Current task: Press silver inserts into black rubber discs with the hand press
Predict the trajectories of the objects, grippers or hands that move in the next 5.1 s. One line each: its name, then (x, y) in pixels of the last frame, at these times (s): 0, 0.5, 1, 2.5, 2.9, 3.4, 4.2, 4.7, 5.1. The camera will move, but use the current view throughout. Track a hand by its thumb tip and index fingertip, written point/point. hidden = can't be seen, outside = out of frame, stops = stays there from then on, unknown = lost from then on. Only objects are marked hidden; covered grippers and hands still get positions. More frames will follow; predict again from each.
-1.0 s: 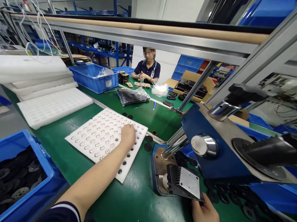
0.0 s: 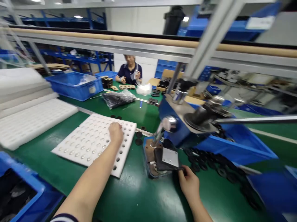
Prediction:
silver insert with white tip: hidden (133, 139) (142, 158) (157, 201) (157, 208) (156, 204) (155, 200) (154, 200) (159, 199)
flat black rubber disc: hidden hidden hidden hidden (168, 205) (169, 198) (160, 199) (160, 198) (157, 200)
left hand: (118, 127)/(120, 128) (132, 132)/(133, 136) (147, 164)/(145, 161) (160, 213)/(160, 203) (161, 217)/(160, 207) (158, 208)/(160, 201) (158, 203)/(158, 205) (155, 205)/(154, 207) (156, 205)/(152, 207)
right hand: (178, 167)/(176, 168) (180, 169)/(176, 167) (178, 169)/(175, 162) unknown

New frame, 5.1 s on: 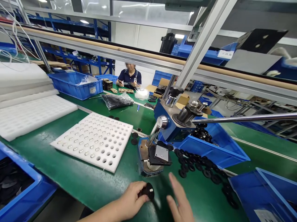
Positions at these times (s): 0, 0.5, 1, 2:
silver insert with white tip: (150, 191) (144, 181) (143, 182) hidden
flat black rubber disc: (148, 192) (144, 181) (143, 183) (145, 187)
grooved black rubber disc: hidden (172, 190) (171, 192) (148, 188)
left hand: (147, 196)/(144, 198) (147, 186)/(145, 186) (145, 187)/(143, 188) (147, 190)/(148, 190)
right hand: (165, 195)/(167, 176) (170, 188)/(167, 184) (172, 188)/(169, 182) (146, 192)/(149, 182)

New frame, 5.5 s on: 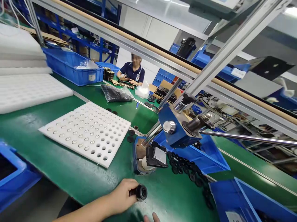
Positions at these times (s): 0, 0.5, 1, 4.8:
silver insert with white tip: (134, 192) (134, 192) (143, 161) hidden
flat black rubber disc: (141, 193) (141, 192) (144, 163) (163, 150)
grooved black rubber disc: (143, 193) (143, 192) (145, 165) (163, 152)
press lever with red knob: (253, 139) (253, 139) (253, 139) (220, 188)
left hand: (141, 197)/(136, 200) (141, 197)/(136, 199) (143, 170)/(137, 166) (167, 152)/(165, 153)

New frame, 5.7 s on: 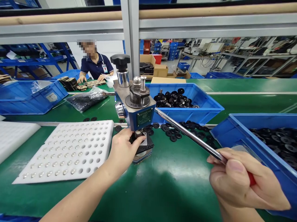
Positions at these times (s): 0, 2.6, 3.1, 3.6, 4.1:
silver insert with white tip: hidden hidden hidden (127, 139) (134, 190)
flat black rubber disc: (136, 136) (134, 136) (134, 137) (128, 141) (133, 192)
grooved black rubber disc: (137, 138) (135, 138) (134, 139) (129, 143) (134, 191)
press lever with red knob: (202, 144) (180, 142) (193, 139) (213, 134) (232, 63)
left hand: (140, 134)/(138, 136) (142, 134)/(139, 130) (142, 135)/(139, 131) (134, 144)/(131, 142) (132, 196)/(131, 187)
right hand: (228, 154)/(221, 151) (204, 157)/(197, 145) unknown

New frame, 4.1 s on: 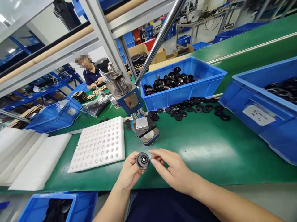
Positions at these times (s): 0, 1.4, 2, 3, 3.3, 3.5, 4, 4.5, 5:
silver insert with white tip: (144, 160) (170, 138) hidden hidden hidden hidden hidden hidden hidden
flat black rubber disc: (143, 162) (174, 133) hidden hidden hidden hidden hidden hidden hidden
grooved black rubber disc: (144, 160) (174, 132) hidden hidden hidden hidden hidden hidden hidden
silver insert with white tip: hidden hidden hidden hidden hidden (105, 122) (148, 156) (158, 154) (157, 155)
flat black rubber disc: hidden hidden hidden hidden hidden hidden (167, 136) (178, 149) (158, 150)
left hand: (142, 163)/(142, 160) (147, 161)/(148, 164) (143, 162)/(145, 162) (109, 124)/(111, 123) (106, 124)/(109, 122) (103, 122)/(104, 121) (152, 159)/(150, 154) (161, 157)/(161, 154) (160, 158)/(161, 155)
right hand: (154, 161)/(148, 155) (173, 138)/(178, 134) (172, 120)/(179, 112) (168, 121)/(169, 114) (166, 121)/(167, 115) (166, 120)/(165, 116) (170, 140)/(165, 136) (174, 150)/(177, 150) (157, 151)/(156, 150)

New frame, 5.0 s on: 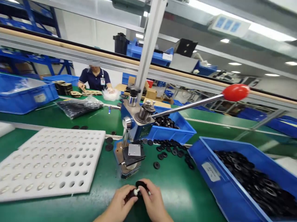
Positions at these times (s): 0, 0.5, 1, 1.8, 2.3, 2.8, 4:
silver insert with white tip: (135, 192) (135, 190) (137, 184) (134, 182) (134, 185) (131, 185) (133, 192)
flat black rubber disc: (142, 186) (138, 186) (136, 186) (134, 184) (133, 186) (131, 186) (133, 190)
grooved black rubber disc: (157, 165) (157, 165) (157, 165) (146, 178) (147, 177) (147, 179) (137, 189)
left hand: (138, 197)/(139, 193) (137, 193)/(139, 192) (139, 192)/(135, 194) (136, 190)/(134, 186) (136, 189)/(134, 193) (134, 188)/(134, 190) (135, 192)/(138, 190)
right hand: (141, 187)/(138, 185) (141, 196)/(137, 183) (153, 178)/(155, 166) (144, 186)/(147, 176) (145, 177)/(146, 173) (141, 184)/(146, 174) (133, 197)/(135, 188)

